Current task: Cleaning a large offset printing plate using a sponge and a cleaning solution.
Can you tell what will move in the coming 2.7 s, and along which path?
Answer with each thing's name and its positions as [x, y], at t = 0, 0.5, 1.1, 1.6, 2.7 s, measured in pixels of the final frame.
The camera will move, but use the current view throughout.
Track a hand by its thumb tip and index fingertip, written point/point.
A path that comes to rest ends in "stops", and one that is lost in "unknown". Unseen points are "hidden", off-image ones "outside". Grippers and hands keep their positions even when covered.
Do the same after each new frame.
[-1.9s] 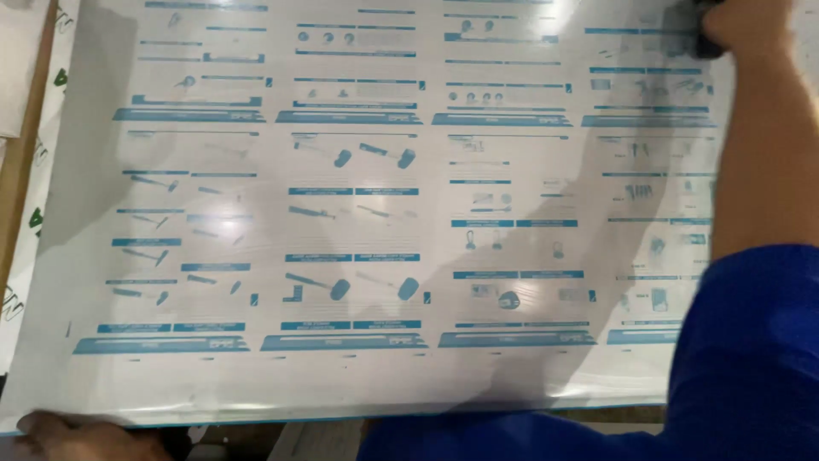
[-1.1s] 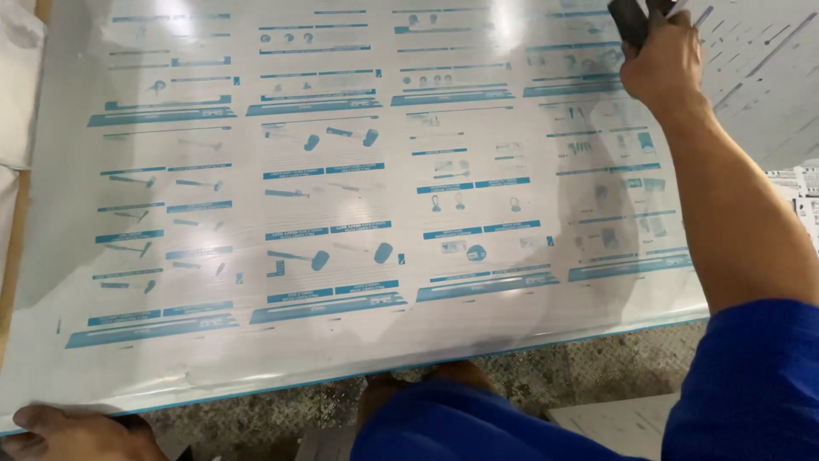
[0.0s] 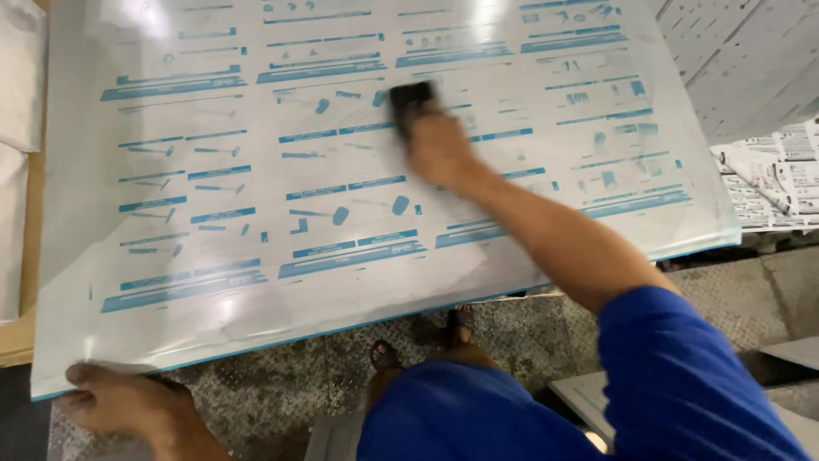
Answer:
black sponge: [413, 109] [683, 103] [299, 202] [426, 90] [146, 352]
large printing plate with blue tool images: [377, 128] [382, 150] [386, 152] [387, 154] [381, 216]
left hand: [73, 372]/[81, 364] [152, 369]/[143, 352] [169, 358]/[145, 350] [176, 362]/[163, 356] [178, 366]/[159, 354]
right hand: [428, 142]/[430, 129] [656, 128]/[675, 116] [326, 208]/[330, 198] [428, 128]/[431, 120] [201, 370]/[198, 329]

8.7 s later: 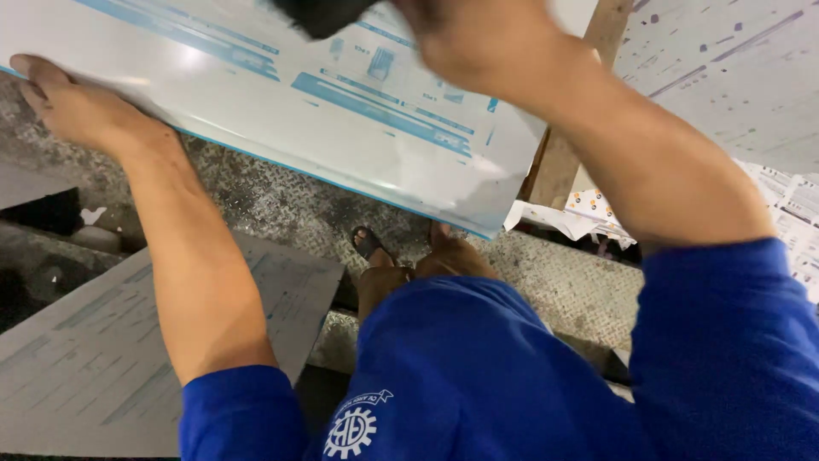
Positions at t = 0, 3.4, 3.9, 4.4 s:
black sponge: [322, 10] hidden [652, 92] [587, 206]
large printing plate with blue tool images: [333, 83] outside outside [292, 15]
left hand: [29, 73]/[16, 67] [23, 58]/[38, 44] [14, 67]/[28, 53] outside/[14, 4]

